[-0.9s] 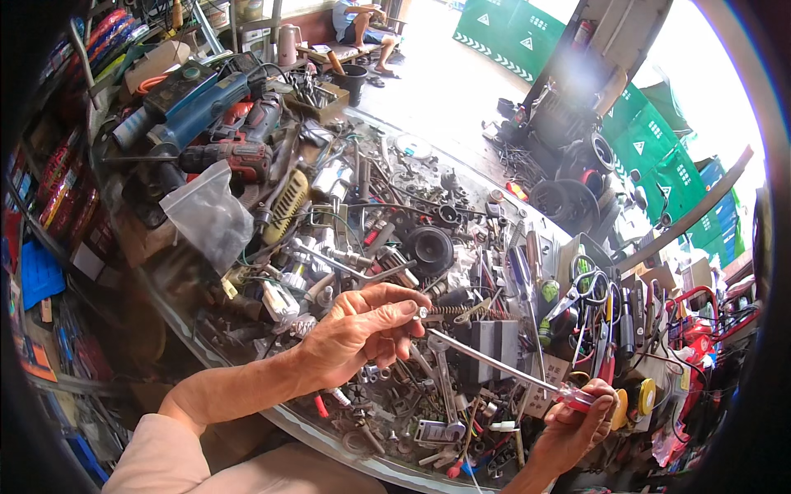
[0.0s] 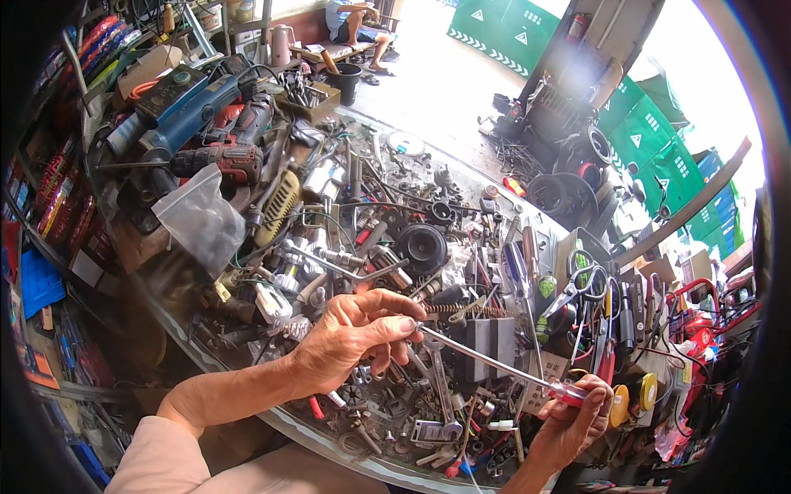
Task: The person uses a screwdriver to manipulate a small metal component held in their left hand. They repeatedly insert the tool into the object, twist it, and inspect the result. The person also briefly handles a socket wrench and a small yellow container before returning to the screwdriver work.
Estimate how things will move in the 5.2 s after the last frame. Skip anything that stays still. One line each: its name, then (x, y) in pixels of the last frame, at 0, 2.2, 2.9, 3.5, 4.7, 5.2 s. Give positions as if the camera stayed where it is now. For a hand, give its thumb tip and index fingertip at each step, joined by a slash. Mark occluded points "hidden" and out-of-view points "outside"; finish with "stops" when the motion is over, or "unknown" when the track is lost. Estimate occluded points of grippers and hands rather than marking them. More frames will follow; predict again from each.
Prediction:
long screwdriver with red handle: (517, 372) (506, 368) (511, 374) (530, 379) (585, 447) hidden
small metal nut: (414, 324) (412, 325) (411, 326) (413, 335) (434, 352) (434, 368)
short silver screw: (419, 325) (417, 326) (415, 328) (417, 337) (440, 353) (440, 372)
left hand: (408, 322)/(418, 317) (405, 322)/(412, 319) (405, 316)/(413, 326) (406, 320)/(417, 331) (423, 358)/(428, 339) (425, 365)/(434, 358)
right hand: (607, 392)/(591, 382) (585, 392)/(581, 378) (593, 397)/(594, 375) (620, 403)/(623, 377) (669, 451)/(661, 438) (457, 409)/(486, 399)

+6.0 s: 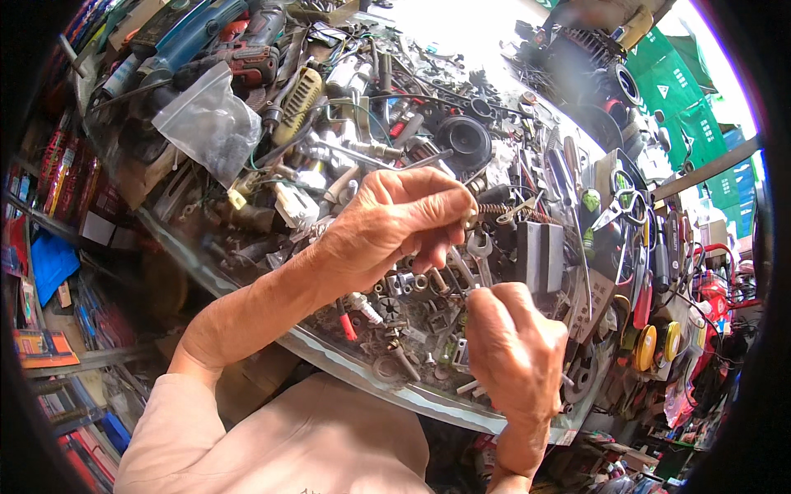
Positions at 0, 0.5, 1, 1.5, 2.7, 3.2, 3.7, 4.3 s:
small metal nut: (472, 217) (461, 209) (469, 234) (482, 267) (492, 282) (491, 280) (490, 282) (490, 275)
long brass-coloured bolt: hidden hidden (506, 274) (490, 281) (500, 291) stops
left hand: (458, 192)/(468, 210) (453, 182)/(461, 207) (461, 204)/(472, 228) (486, 242)/(483, 260) (481, 292)/(495, 270) (481, 289)/(490, 268) (477, 293)/(490, 270) (480, 279)/(484, 263)
right hand: (483, 324)/(479, 295) (416, 353)/(416, 332) (512, 300)/(529, 281) (500, 308)/(509, 287) (512, 306)/(516, 298) (510, 302)/(522, 281) (505, 304)/(516, 292) (506, 309)/(517, 295)

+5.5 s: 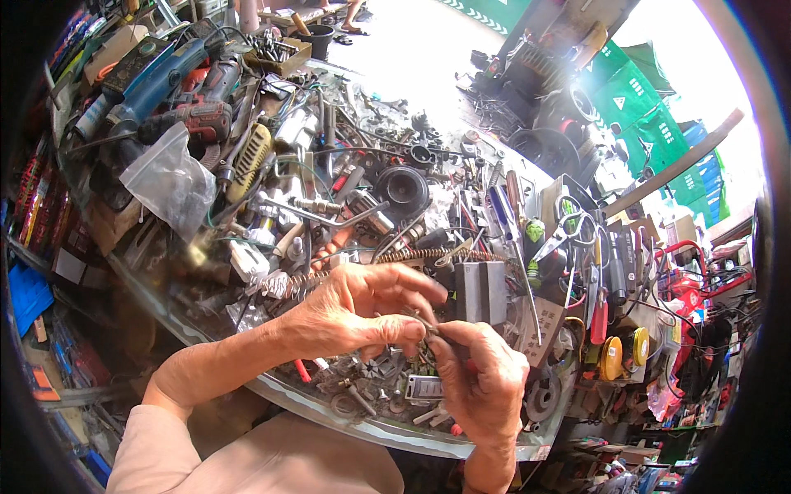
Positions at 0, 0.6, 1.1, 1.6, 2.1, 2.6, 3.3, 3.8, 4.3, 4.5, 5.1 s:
long screwdriver with red handle: (471, 366) (571, 428) (570, 349) (584, 370) (553, 365) (560, 342) (543, 337) (533, 335) (522, 314) (520, 315) (506, 287)
small metal nut: (420, 321) (394, 275) (398, 278) (401, 281) (403, 290) (406, 285) (410, 291) (402, 292) (380, 258) (382, 258) (375, 210)
long brass-coloured bolt: (429, 327) (410, 275) (410, 282) (412, 285) (414, 295) (420, 286) (422, 298) (416, 300) (397, 267) (398, 267) (391, 220)
left hand: (425, 326)/(440, 305) (383, 256)/(404, 272) (387, 264)/(407, 281) (391, 262)/(408, 279) (396, 273)/(410, 288) (394, 272)/(410, 280) (399, 278)/(410, 291) (399, 279)/(399, 273) (372, 240)/(374, 247) (371, 238)/(373, 245) (365, 186)/(364, 200)
right hand: (436, 346)/(447, 326) outside/(647, 476) (617, 346)/(631, 313) (661, 437)/(665, 402) (648, 408)/(647, 359) (641, 367)/(654, 329) (622, 349)/(641, 328) (616, 330)/(612, 330) (600, 325)/(595, 322) (602, 326)/(589, 328) (586, 309)/(569, 312)

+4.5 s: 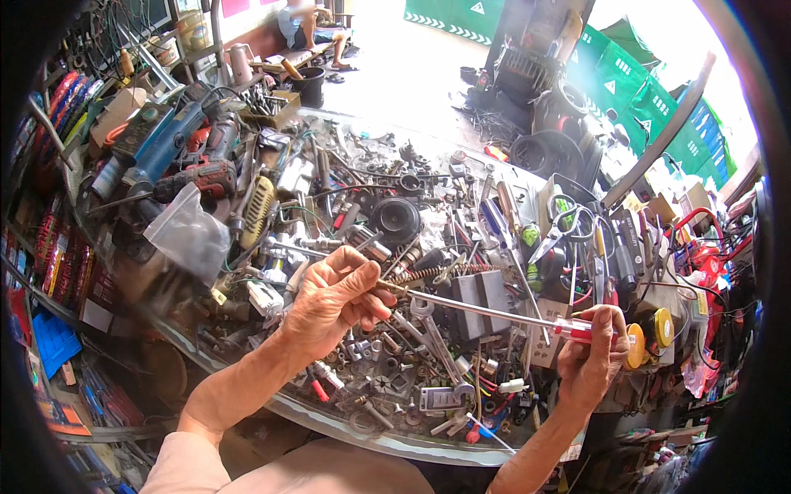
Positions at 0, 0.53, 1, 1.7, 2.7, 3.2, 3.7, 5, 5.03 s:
long screwdriver with red handle: (519, 317) (500, 293) (479, 295) (483, 301) (482, 301) (482, 302) (483, 294) (482, 308) (483, 306)
small metal nut: (378, 282) (366, 240) (350, 243) (355, 247) (354, 246) (353, 246) (350, 241) stops
long brass-coloured bolt: (393, 288) (381, 247) (362, 251) (367, 254) (367, 254) (366, 254) (366, 247) (361, 249) (358, 248)
left hand: (365, 265)/(370, 271) (354, 220)/(356, 233) (337, 224)/(341, 238) (341, 227)/(347, 243) unknown
right hand: (602, 314)/(592, 319) (583, 301)/(568, 307) (561, 297)/(544, 307) (564, 306)/(552, 311) (563, 308)/(550, 312) (563, 307)/(550, 312) (555, 309)/(556, 305) (582, 324)/(574, 326) (585, 324)/(577, 326)

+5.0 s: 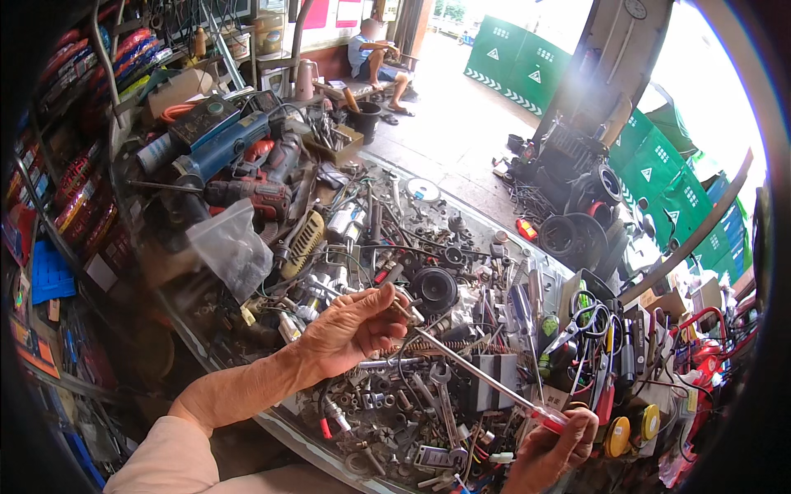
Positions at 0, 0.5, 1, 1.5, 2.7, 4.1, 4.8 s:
right hand: (585, 417)/(578, 417) (584, 417)/(575, 416) (581, 419)/(574, 413) (567, 418)/(568, 413) (565, 414)/(574, 398) (557, 414)/(569, 400) (568, 417)/(568, 409)

